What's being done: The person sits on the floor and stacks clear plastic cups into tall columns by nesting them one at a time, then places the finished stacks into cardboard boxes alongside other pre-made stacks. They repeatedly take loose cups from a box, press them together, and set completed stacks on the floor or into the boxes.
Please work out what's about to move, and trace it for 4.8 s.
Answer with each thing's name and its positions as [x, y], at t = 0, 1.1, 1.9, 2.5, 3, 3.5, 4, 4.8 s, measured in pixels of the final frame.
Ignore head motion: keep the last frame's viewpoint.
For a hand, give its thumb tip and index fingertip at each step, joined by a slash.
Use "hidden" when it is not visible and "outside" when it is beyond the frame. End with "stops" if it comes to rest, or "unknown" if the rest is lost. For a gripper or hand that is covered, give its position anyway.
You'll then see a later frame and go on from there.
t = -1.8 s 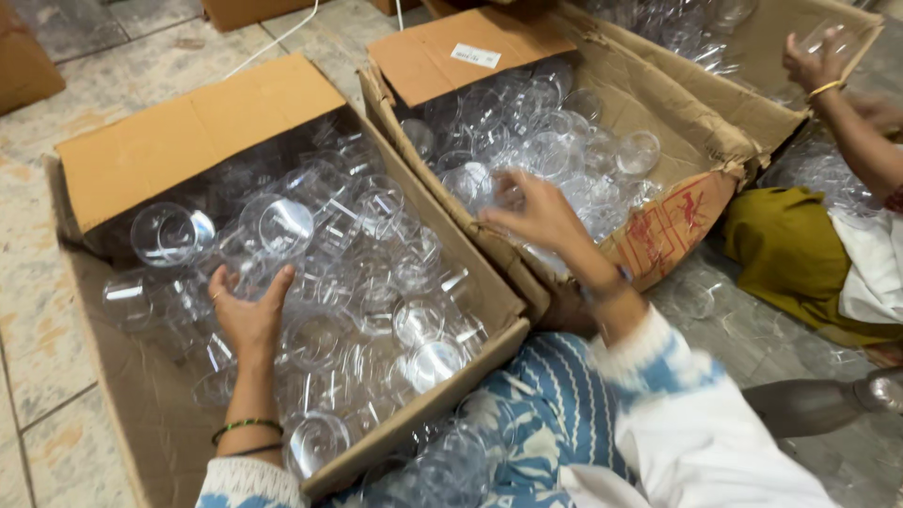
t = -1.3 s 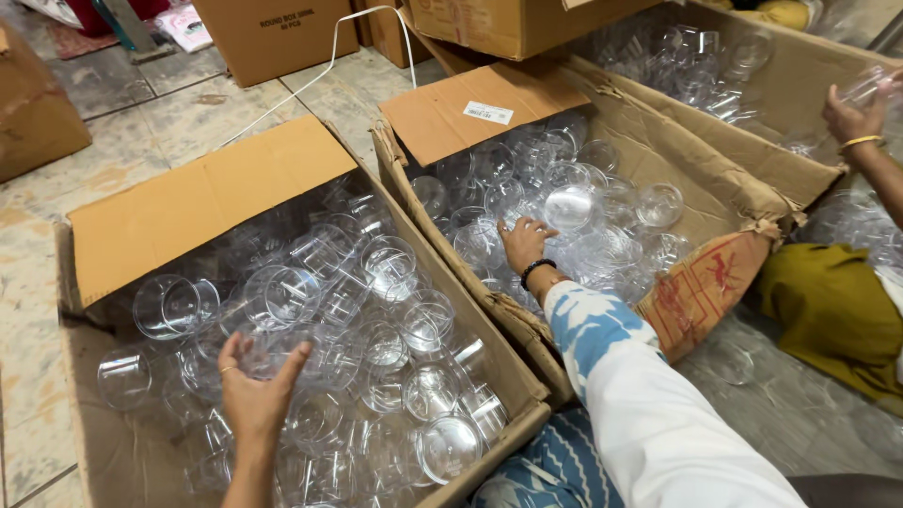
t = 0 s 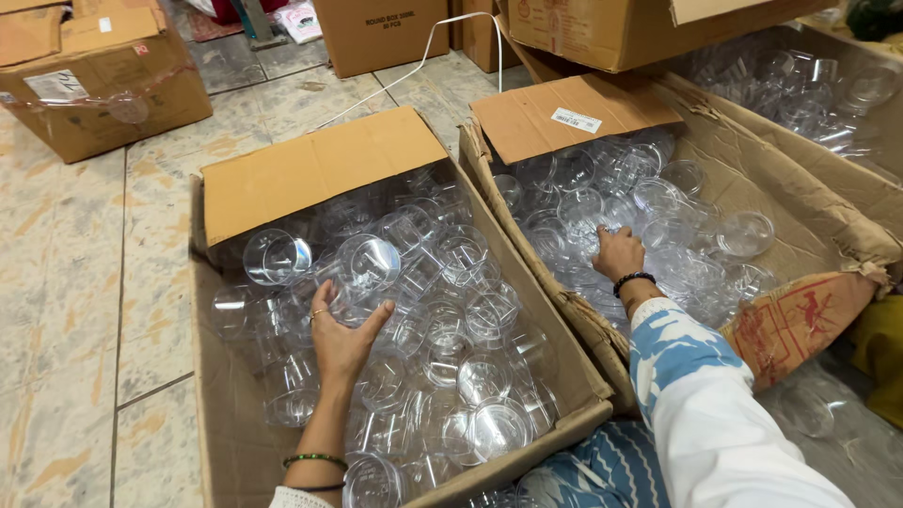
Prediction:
clear plastic cup: [353, 299] [330, 491] outside outside outside outside outside outside
clear plastic cup: hidden hidden hidden hidden hidden hidden [446, 440] outside
left hand: [390, 304]/[325, 281] outside/[298, 450] outside outside outside outside outside outside
right hand: [595, 254]/[597, 224] outside/[539, 502] outside outside outside outside/[517, 497] [424, 441]/[443, 433] outside

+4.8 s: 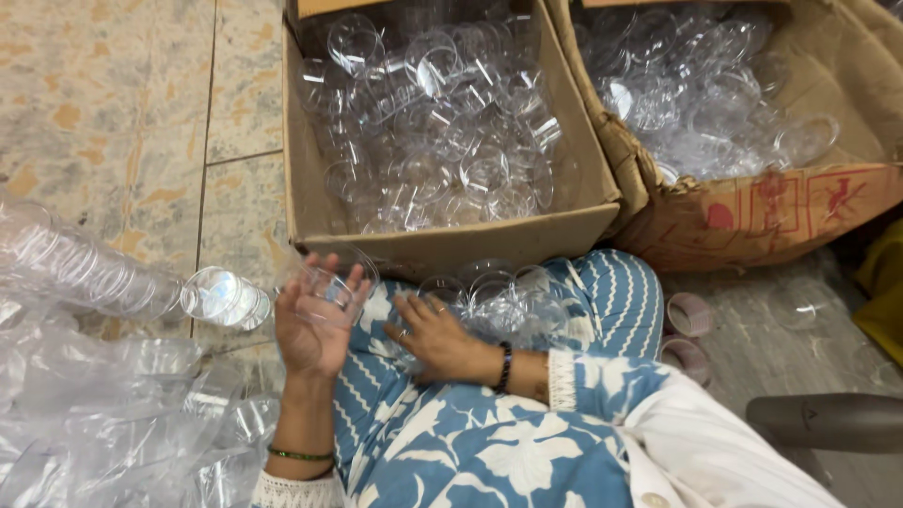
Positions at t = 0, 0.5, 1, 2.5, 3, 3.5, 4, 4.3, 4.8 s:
clear plastic cup: [329, 286] [412, 282] [463, 284] [468, 292] [463, 280] [466, 289] [470, 271] [474, 262] [262, 261]
clear round plastic lid: [435, 308] [482, 275] [498, 279] [501, 294] [492, 282] [501, 292] [492, 269] [478, 255] [256, 249]
left hand: [289, 285]/[311, 257] [384, 277]/[388, 247] [444, 289]/[442, 247] [461, 288]/[452, 241] [455, 292]/[446, 234] [460, 307]/[450, 235] [486, 319]/[503, 231] [503, 305]/[473, 232] [319, 265]/[228, 257]
right hand: [415, 382]/[386, 321] [476, 304]/[492, 248] [489, 322]/[494, 237] [495, 338]/[497, 245] [496, 335]/[491, 239] [497, 349]/[492, 245] [484, 313]/[488, 227] [516, 269]/[503, 223] [455, 267]/[450, 212]

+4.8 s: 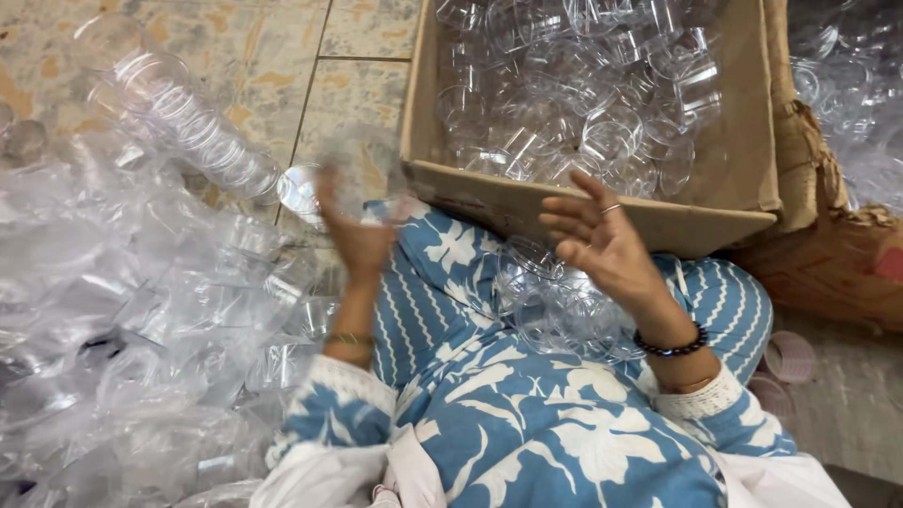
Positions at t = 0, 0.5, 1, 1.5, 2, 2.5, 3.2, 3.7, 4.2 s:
clear plastic cup: [360, 181] [293, 176] [306, 172] stops
clear round plastic lid: [357, 167] [285, 167] [294, 162] stops
clear plastic cup: hidden [525, 122] [505, 170] [501, 210] [596, 209] [621, 180] stops
clear round plastic lid: hidden hidden hidden [533, 271] [633, 214] [663, 191] stops
left hand: [410, 198]/[327, 167] [337, 188]/[256, 164] [529, 235]/[477, 167] [436, 192]/[496, 163] [549, 175]/[581, 166] [595, 156]/[593, 128] [605, 168]/[596, 133] stops
right hand: [563, 246]/[570, 182] [519, 138]/[531, 108] [522, 213]/[518, 203] [514, 270]/[522, 255] [631, 210]/[634, 170] [623, 234]/[662, 135] [616, 242]/[652, 138] [620, 237]/[650, 135] [622, 234]/[650, 133]

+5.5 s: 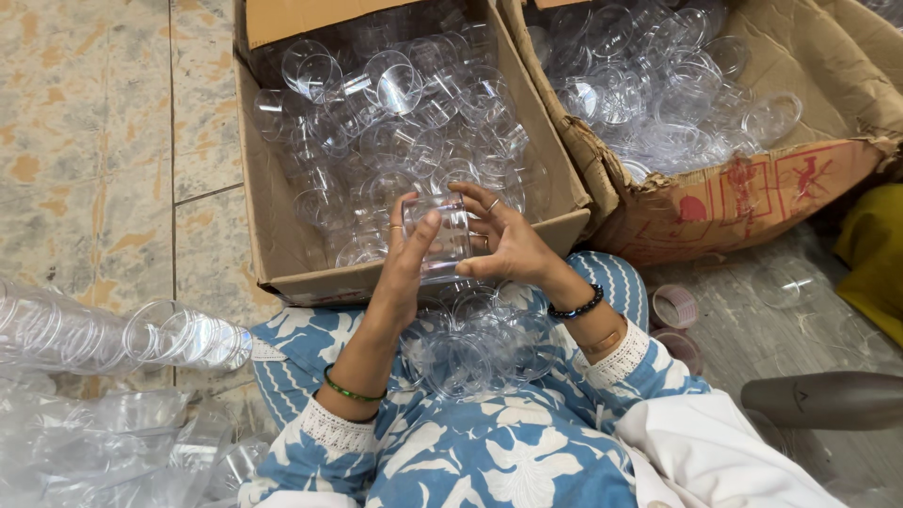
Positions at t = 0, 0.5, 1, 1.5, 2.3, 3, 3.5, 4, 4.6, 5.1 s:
clear plastic cup: [435, 237] [370, 234] [140, 320] [133, 313] stops
clear round plastic lid: [464, 233] [382, 224] [125, 312] [115, 307] stops
clear plastic cup: hidden hidden hidden [367, 243] [345, 317] [338, 314] [404, 256] [432, 208] [437, 216] [434, 217]
clear round plastic lid: hidden hidden hidden hidden hidden [469, 360] [479, 230] [459, 204] [460, 212] [461, 213]
left hand: [426, 221]/[414, 196] [375, 247]/[331, 220] [122, 306]/[140, 334] [316, 332]/[269, 322] [276, 321]/[342, 276] [271, 300]/[336, 277] [358, 239]/[386, 210] [390, 188]/[414, 162] [393, 194]/[421, 169] [398, 191]/[420, 170]
right hand: [460, 272]/[452, 187] [401, 279]/[388, 186] [425, 234]/[429, 195] [378, 255]/[366, 239] [448, 365]/[444, 341] [474, 411]/[484, 372] [469, 286]/[476, 195] [440, 252]/[454, 155] [450, 270]/[465, 173] [453, 267]/[466, 172]

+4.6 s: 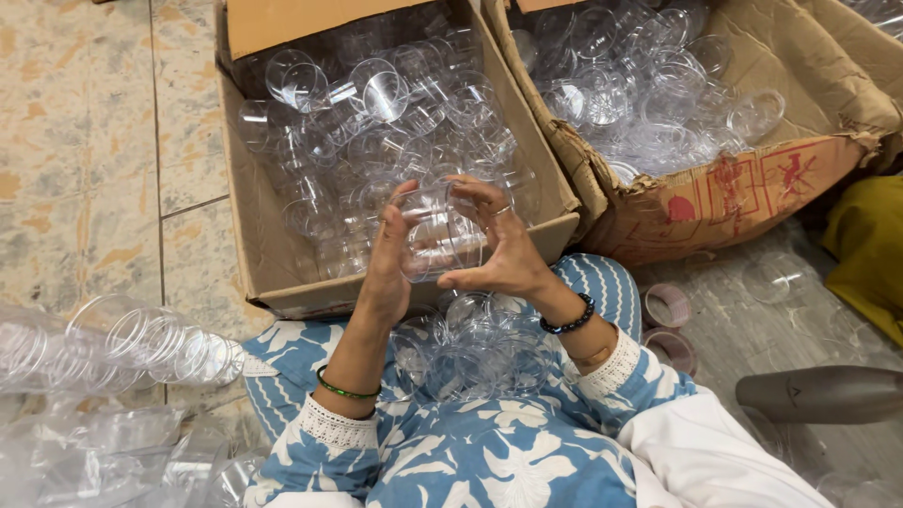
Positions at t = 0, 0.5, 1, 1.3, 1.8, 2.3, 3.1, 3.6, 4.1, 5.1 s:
clear plastic cup: [430, 231] [428, 232] [427, 217] [403, 217] [95, 299] [107, 309] [150, 313] [122, 319] [74, 325] outside
clear round plastic lid: [454, 227] [454, 227] [451, 214] [423, 210] [80, 289] [95, 299] [138, 304] [109, 309] [59, 316] outside
stack of clear lidded cups: [167, 347] [167, 347] [167, 347] [167, 347] [167, 347] [167, 347] [181, 331] [148, 337] [105, 341] [40, 353]
left hand: [385, 212]/[413, 183] [391, 209]/[412, 185] [390, 192]/[409, 182] [427, 269]/[380, 189] [149, 277]/[46, 300] [59, 374]/[49, 391] [147, 380]/[199, 333] [119, 396]/[163, 346] [84, 404]/[144, 373] [325, 257]/[315, 258]
right hand: [445, 285]/[458, 188] [449, 282]/[459, 186] [435, 248]/[452, 180] [411, 247]/[415, 179] [390, 246]/[398, 193] [142, 231]/[157, 245] [192, 282]/[213, 309] [159, 294]/[188, 314] [118, 298]/[149, 318] [348, 189]/[336, 186]

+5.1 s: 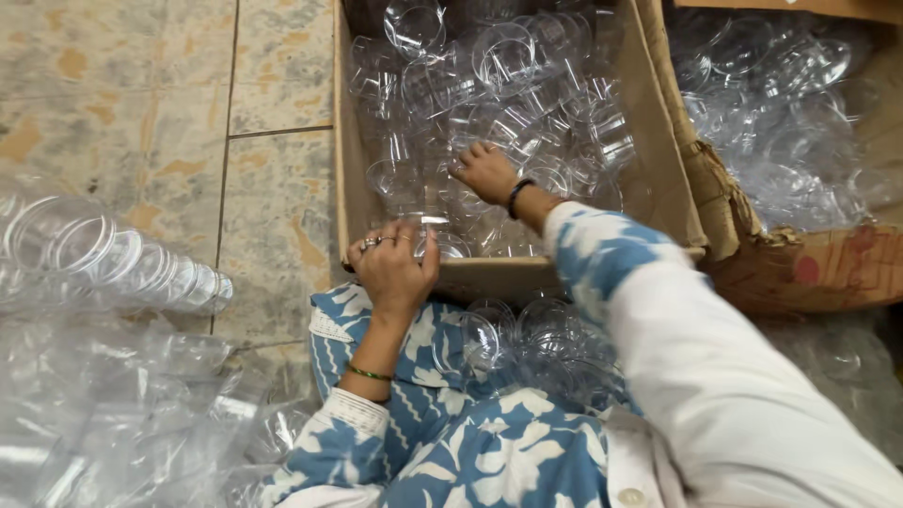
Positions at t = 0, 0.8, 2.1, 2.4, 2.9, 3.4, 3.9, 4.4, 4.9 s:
clear plastic cup: [468, 152] [463, 312] [521, 342] [531, 351] [532, 353] [419, 298] [233, 316] [250, 317] [250, 317]
clear round plastic lid: hidden [524, 362] [563, 349] [565, 357] [566, 359] [435, 287] [229, 311] [241, 315] [241, 315]
left hand: [431, 236]/[418, 234] [415, 305]/[435, 240] [500, 327]/[504, 289] [510, 332]/[513, 289] [512, 338]/[511, 292] [413, 333]/[410, 307] [249, 297]/[252, 309] [448, 204]/[440, 176] [514, 172]/[479, 178]
right hand: [454, 162]/[441, 156] [512, 376]/[525, 332] [557, 400]/[570, 299] [557, 416]/[571, 296] [555, 423]/[566, 301] [518, 385]/[550, 283] [541, 317]/[559, 307] [550, 306]/[545, 294] [627, 406]/[637, 374]

